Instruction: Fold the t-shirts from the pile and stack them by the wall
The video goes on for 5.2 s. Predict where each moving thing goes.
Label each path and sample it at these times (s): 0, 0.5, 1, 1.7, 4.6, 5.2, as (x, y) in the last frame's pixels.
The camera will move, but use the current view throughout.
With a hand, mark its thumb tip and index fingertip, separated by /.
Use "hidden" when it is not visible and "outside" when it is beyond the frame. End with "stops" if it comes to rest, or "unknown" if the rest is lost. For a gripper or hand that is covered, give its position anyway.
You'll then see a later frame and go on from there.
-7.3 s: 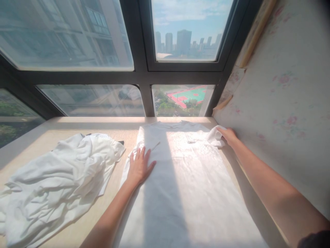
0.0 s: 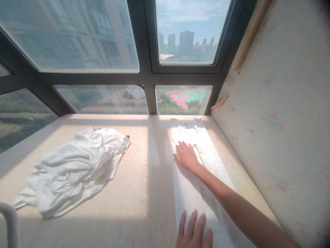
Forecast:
plain white t-shirt: (199, 172) (188, 176) (188, 177) (192, 180) (192, 178) (191, 176)
left hand: (212, 244)/(212, 237) (187, 242)/(193, 214) outside outside unknown
right hand: (175, 153)/(176, 146) (164, 158)/(165, 151) (204, 213)/(201, 213) outside (196, 163)/(192, 157) outside

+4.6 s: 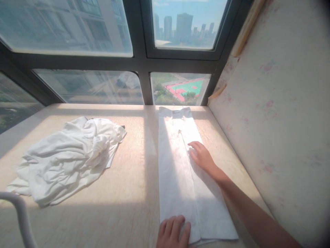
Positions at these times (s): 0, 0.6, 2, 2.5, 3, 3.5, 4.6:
plain white t-shirt: (187, 165) (186, 163) (187, 172) (188, 182) (198, 191) (184, 166) (184, 181)
right hand: (192, 151)/(187, 146) (209, 235)/(201, 227) outside/(212, 245) outside (254, 229)/(239, 229) (204, 152)/(198, 145) (193, 186)/(186, 172)

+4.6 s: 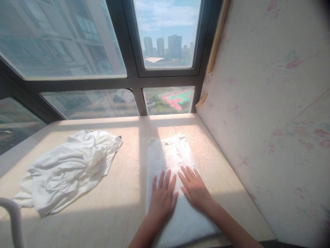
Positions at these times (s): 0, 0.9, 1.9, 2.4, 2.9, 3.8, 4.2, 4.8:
plain white t-shirt: (175, 183) (175, 190) (174, 167) (173, 161) (173, 159) (191, 134) stops
left hand: (175, 191)/(176, 176) outside/(170, 231) (145, 161)/(147, 160) (151, 152)/(150, 146) (161, 163)/(163, 155) (156, 162)/(159, 160) (129, 160)/(129, 153) (54, 163)/(55, 164)
right hand: (184, 186)/(177, 173) (212, 246)/(197, 232) (201, 151)/(197, 149) (191, 148)/(189, 141) (167, 167)/(167, 158) (183, 146)/(183, 141) (178, 169)/(175, 162) (178, 168)/(174, 162)

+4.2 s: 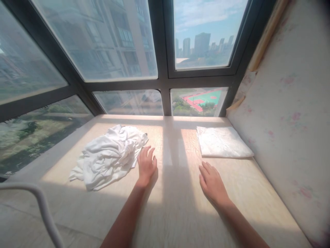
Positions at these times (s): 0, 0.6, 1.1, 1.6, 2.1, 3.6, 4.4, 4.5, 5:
white t-shirt with cartoon print: (112, 152) (115, 148) (133, 147) (194, 186) (186, 181) (194, 206) (184, 204) (184, 204) (185, 210)
left hand: (154, 156)/(155, 149) (100, 148)/(101, 148) (100, 106)/(98, 105) (172, 169)/(169, 160) (137, 172)/(138, 172) (152, 183)/(154, 183) (148, 174)/(151, 172) (147, 173)/(150, 171) (144, 170)/(147, 168)

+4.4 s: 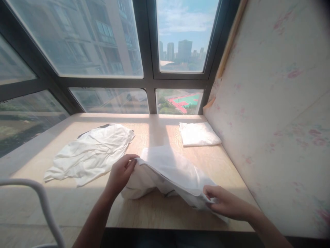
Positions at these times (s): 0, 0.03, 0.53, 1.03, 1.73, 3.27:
left hand: (136, 160)/(139, 159) (136, 160)/(138, 159) (134, 155)/(135, 156) (137, 157)/(137, 158) (144, 164)/(141, 167) (144, 167)/(145, 167)
right hand: (210, 205)/(211, 205) (209, 205)/(211, 205) (205, 199)/(208, 197) unknown

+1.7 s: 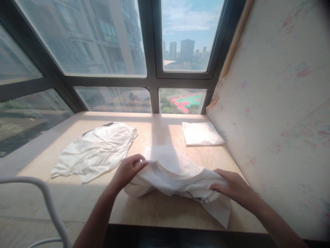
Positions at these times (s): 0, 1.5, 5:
white t-shirt with cartoon print: (174, 179) (173, 181) (176, 167)
right hand: (212, 186)/(213, 183) (223, 207)/(226, 207) (240, 181)/(235, 179)

